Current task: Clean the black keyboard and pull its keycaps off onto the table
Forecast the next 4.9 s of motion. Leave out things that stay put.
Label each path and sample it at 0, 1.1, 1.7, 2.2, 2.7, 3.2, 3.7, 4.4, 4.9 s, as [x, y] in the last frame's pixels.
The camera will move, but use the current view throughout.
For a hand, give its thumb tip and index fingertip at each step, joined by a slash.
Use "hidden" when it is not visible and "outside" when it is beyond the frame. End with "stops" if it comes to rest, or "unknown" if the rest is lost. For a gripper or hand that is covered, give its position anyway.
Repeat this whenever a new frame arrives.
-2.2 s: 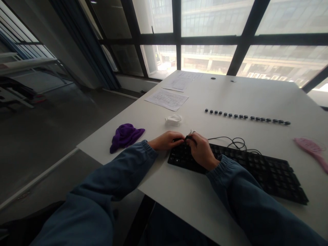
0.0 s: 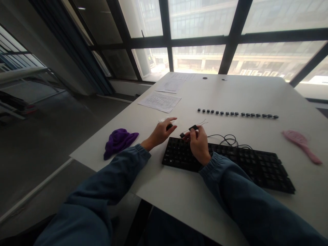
black wire keycap puller: [193, 128] [192, 128] [193, 126] [192, 127] [193, 127] [183, 135] [183, 134] [186, 132] [187, 131]
black keycap: [170, 126] hidden [195, 110] [197, 112] stops
black keycap: hidden hidden hidden hidden hidden [188, 127] [188, 124] [200, 110] [201, 112]
left hand: [178, 127]/[177, 121] [188, 120]/[187, 119] [195, 116]/[197, 112] [195, 114]/[198, 112] [195, 115]/[197, 110] [188, 130]/[192, 128] [189, 125]/[191, 124] [199, 112]/[200, 111] [201, 115]/[201, 113]
right hand: [191, 128]/[192, 129] [191, 128]/[191, 130] [191, 128]/[191, 129] [191, 128]/[191, 129] [191, 128]/[191, 129] [181, 140]/[180, 139] [181, 138]/[180, 138] [184, 136]/[183, 136] [184, 135]/[184, 135]

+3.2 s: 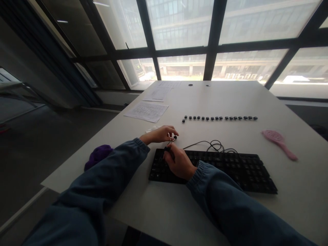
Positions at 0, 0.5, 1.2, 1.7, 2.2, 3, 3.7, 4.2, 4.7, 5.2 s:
black wire keycap puller: [168, 148] [168, 147] [171, 145] [172, 143] [181, 137] [183, 136] [179, 138] stops
black keycap: [175, 137] [176, 133] [186, 119] [188, 120] stops
black keycap: hidden hidden hidden hidden [170, 144] [172, 147] [192, 117] [196, 118] stops
left hand: [175, 140]/[179, 137] [176, 135]/[178, 133] [186, 121]/[186, 119] [188, 123]/[188, 121] [177, 125]/[179, 125] [171, 149]/[173, 146] [193, 121]/[192, 119] [196, 120]/[198, 118] [200, 124]/[200, 122] [199, 123]/[201, 119]
right hand: [166, 154]/[165, 153] [166, 152]/[166, 152] [168, 149]/[168, 149] [169, 148]/[169, 148] [179, 137]/[179, 139] [180, 136]/[181, 138] [176, 140]/[176, 141] stops

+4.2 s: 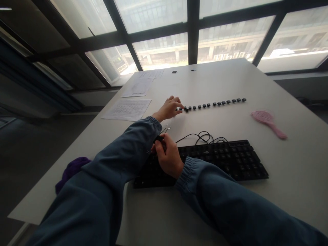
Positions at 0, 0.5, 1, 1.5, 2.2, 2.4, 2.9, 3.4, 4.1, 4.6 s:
black wire keycap puller: [159, 139] [159, 139] [159, 138] [159, 138] [159, 139] [159, 137] [164, 135] [158, 140] [150, 153] [151, 154]
left hand: [182, 112]/[184, 110] [186, 116]/[187, 114] [185, 115]/[187, 110] [180, 112]/[182, 109] [178, 112]/[178, 109] [168, 119]/[168, 119] [153, 147]/[155, 146] [150, 158]/[151, 156] [151, 158]/[151, 160] [152, 159]/[152, 161]
right hand: [156, 142]/[156, 142] [156, 142]/[155, 140] [156, 142]/[155, 142] [156, 143]/[155, 142] [156, 142]/[156, 143] [158, 140]/[157, 141] [161, 135]/[162, 138] [156, 144]/[155, 147] [154, 154]/[153, 160] [153, 156]/[152, 161]

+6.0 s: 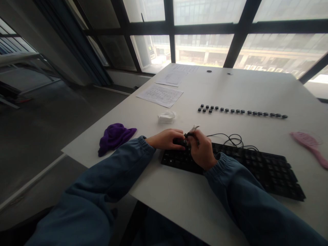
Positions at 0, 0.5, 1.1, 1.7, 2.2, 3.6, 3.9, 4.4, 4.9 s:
black wire keycap puller: [189, 135] [193, 130] [191, 130] [198, 127] stops
black keycap: [186, 142] [187, 139] [185, 138] [187, 135] [188, 136] [187, 135] [184, 114] [217, 106] [215, 110]
left hand: [185, 150]/[184, 145] [186, 144]/[187, 137] [187, 143]/[187, 137] [186, 139]/[192, 134] [188, 138]/[192, 136] [188, 137]/[190, 135] [188, 117]/[186, 112] [216, 109]/[217, 107] [216, 110]/[215, 108]
right hand: [190, 136]/[188, 139] [192, 133]/[191, 135] [190, 133]/[188, 135] [197, 127]/[196, 129] [196, 127]/[196, 129] [197, 126]/[196, 130] [197, 127]/[196, 130] [198, 129]/[197, 130] [195, 129]/[194, 130]

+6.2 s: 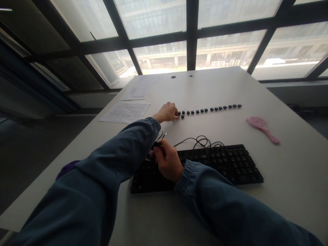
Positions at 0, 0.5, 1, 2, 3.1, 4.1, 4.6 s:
black wire keycap puller: [157, 144] [157, 144] [156, 145] [172, 132] [216, 144] [197, 152] [196, 152]
left hand: [179, 118]/[177, 116] [179, 118]/[178, 115] [177, 119]/[179, 117] [148, 138]/[153, 138] [193, 164]/[194, 153] [193, 165]/[194, 153] [193, 165]/[194, 157]
right hand: [154, 149]/[154, 150] [154, 149]/[154, 150] [155, 149]/[154, 150] [171, 132]/[169, 137] [213, 147]/[210, 150] [196, 154]/[194, 158] [197, 155]/[195, 160]

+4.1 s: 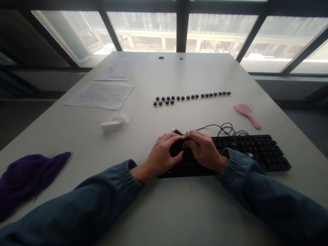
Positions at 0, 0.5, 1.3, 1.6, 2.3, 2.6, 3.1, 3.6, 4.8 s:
black wire keycap puller: [188, 138] [187, 139] [190, 137] [188, 140] [189, 135] [193, 130] [194, 128] [192, 129] [196, 127]
black keycap: hidden hidden hidden hidden [183, 145] [181, 141] [169, 110] [178, 99] [180, 99]
left hand: [183, 152]/[184, 140] [184, 152]/[185, 144] [184, 149]/[184, 142] [185, 150]/[181, 145] [183, 149]/[182, 145] [182, 146]/[184, 136] [174, 113]/[170, 111] [181, 101]/[177, 100] [182, 98]/[179, 100]
right hand: [188, 141]/[185, 145] [187, 142]/[186, 147] [189, 140]/[188, 143] [187, 142]/[185, 144] [188, 139]/[188, 141] [191, 133]/[192, 136] [191, 131]/[192, 135] [190, 132]/[189, 134] [193, 129]/[193, 130]

